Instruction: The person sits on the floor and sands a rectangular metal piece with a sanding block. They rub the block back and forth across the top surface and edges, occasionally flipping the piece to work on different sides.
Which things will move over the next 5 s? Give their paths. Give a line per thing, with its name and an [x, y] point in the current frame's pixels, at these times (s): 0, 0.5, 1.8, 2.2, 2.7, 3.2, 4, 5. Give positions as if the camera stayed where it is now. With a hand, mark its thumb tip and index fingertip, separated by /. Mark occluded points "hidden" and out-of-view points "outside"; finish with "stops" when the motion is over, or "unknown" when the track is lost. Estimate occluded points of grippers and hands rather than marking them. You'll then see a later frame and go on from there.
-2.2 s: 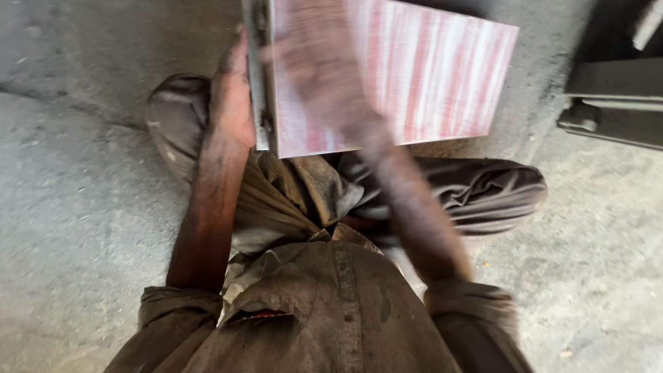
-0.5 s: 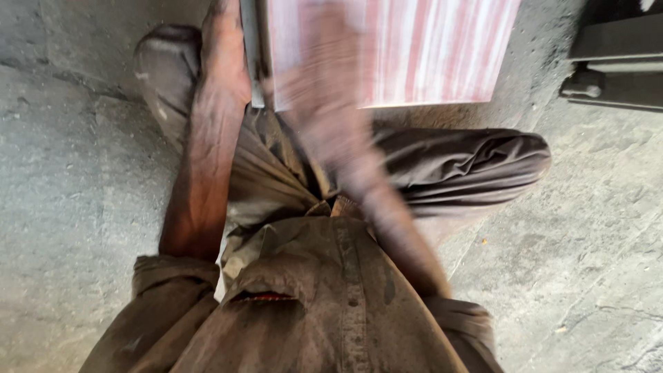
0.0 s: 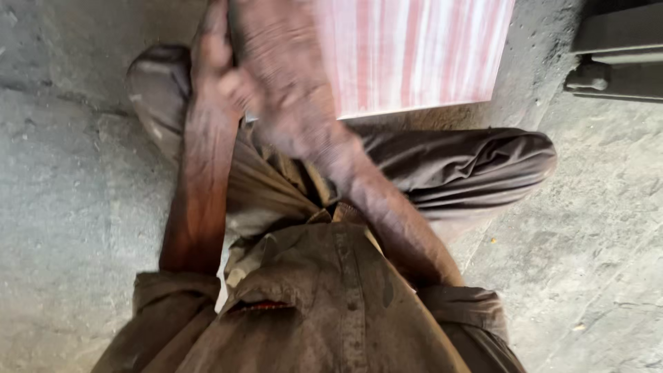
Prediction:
pink and white streaked rectangular metal piece: [377, 33] [376, 24] [386, 42] [384, 41] [381, 45] [378, 49] [378, 39] [396, 21]
left hand: [219, 2]/[255, 3] [153, 25]/outside [221, 7]/outside [225, 5]/outside unknown
right hand: [310, 79]/[313, 24] [278, 31]/outside [351, 27]/outside [440, 34]/[480, 3] [428, 57]/[470, 21] [401, 57]/[440, 13] outside [271, 128]/[283, 54]

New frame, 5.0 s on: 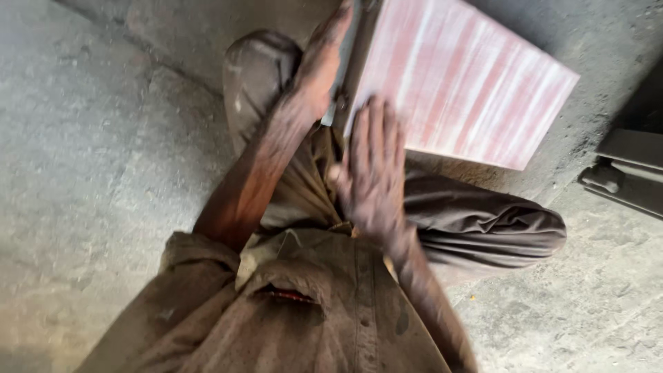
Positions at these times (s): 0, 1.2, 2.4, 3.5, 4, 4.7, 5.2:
pink and white streaked rectangular metal piece: [458, 79] [464, 73] [463, 75] [453, 85] [458, 84] [431, 102] [421, 113]
small sanding block: hidden hidden [406, 100] hidden hidden [428, 168] hidden
left hand: [341, 19]/[345, 6] [353, 4]/[364, 4] [345, 7]/outside [341, 18]/[348, 5] [333, 21]/[333, 7] [313, 28]/[329, 35] [302, 36]/[307, 49]
right hand: [332, 137]/[366, 77] [347, 118]/[389, 63] [364, 49]/outside [356, 154]/[399, 103] [389, 97]/[439, 56] [398, 162]/[442, 127] [418, 132]/[460, 106]

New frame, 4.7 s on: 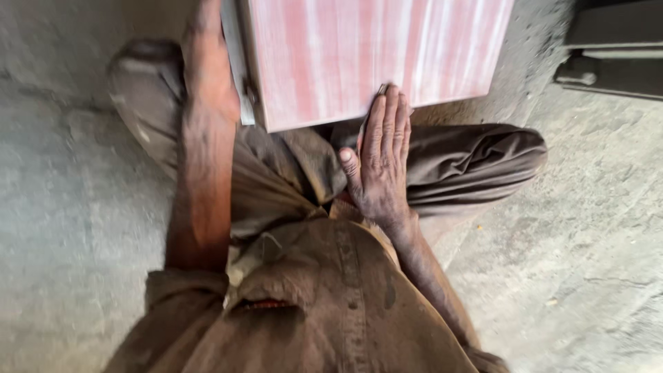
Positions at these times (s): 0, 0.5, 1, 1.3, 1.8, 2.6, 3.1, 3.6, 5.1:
pink and white streaked rectangular metal piece: [371, 44] [367, 58] [362, 29] [359, 49] [350, 37] [343, 46] [339, 46] [357, 36] [379, 30]
small sanding block: [381, 122] hidden hidden hidden hidden hidden hidden [408, 58] hidden
left hand: [208, 4]/[234, 4] [204, 16]/[220, 28] [200, 3]/outside outside outside outside outside outside outside
right hand: [348, 127]/[382, 73] [359, 86]/[396, 41] [383, 24]/outside [396, 64]/[437, 31] outside outside [436, 29]/[466, 12] outside [335, 78]/[346, 38]

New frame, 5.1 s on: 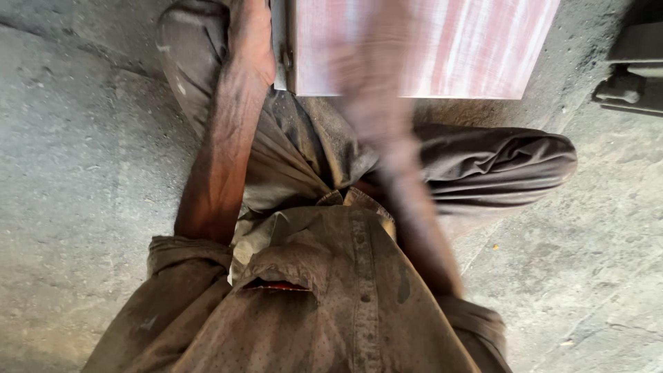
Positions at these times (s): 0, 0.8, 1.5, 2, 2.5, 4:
pink and white streaked rectangular metal piece: [416, 29] [411, 26] [424, 18] [433, 9] [434, 4] [424, 13]
right hand: [368, 65]/[385, 27] outside outside [286, 1]/outside [284, 58]/outside [341, 74]/[383, 13]

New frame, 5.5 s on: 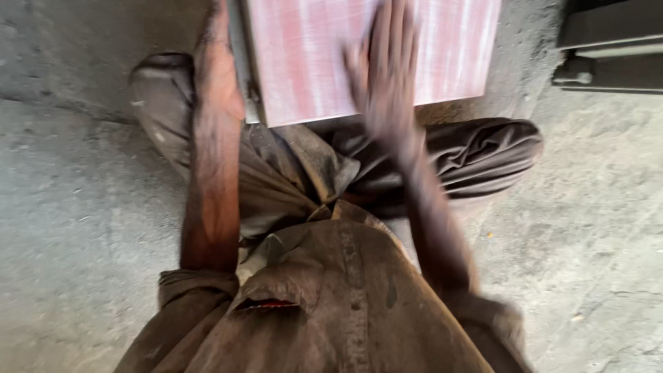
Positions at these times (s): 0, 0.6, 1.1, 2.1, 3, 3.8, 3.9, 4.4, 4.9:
pink and white streaked rectangular metal piece: [368, 44] [358, 58] [352, 44] [340, 54] [335, 56] [369, 39] [373, 38] [373, 32] [373, 39]
left hand: [215, 19]/[228, 2] [210, 25]/outside [198, 10]/outside [190, 15]/[219, 3] [185, 13]/[211, 8] [205, 11]/outside [203, 13]/[223, 8] [210, 13]/[225, 2] [216, 20]/[235, 12]
right hand: [354, 69]/[389, 22] [379, 87]/[411, 49] [403, 25]/outside [425, 68]/[460, 51] [423, 68]/[462, 51] unknown

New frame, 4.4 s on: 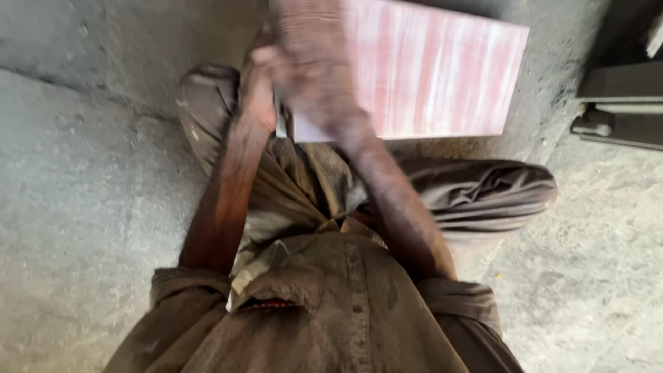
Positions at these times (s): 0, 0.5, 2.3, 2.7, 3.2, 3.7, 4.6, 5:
pink and white streaked rectangular metal piece: [402, 68] [401, 75] [397, 76] [404, 75] [406, 77] [395, 89] [389, 72] [380, 75]
left hand: [259, 37]/[272, 28] [262, 43]/[280, 37] [263, 29]/[300, 23] [269, 36]/[291, 29] [268, 44]/[295, 41] [260, 44]/[287, 42] [254, 32]/[289, 27] [249, 36]/[278, 30]
right hand: [310, 52]/outside [322, 116]/[345, 70] unknown

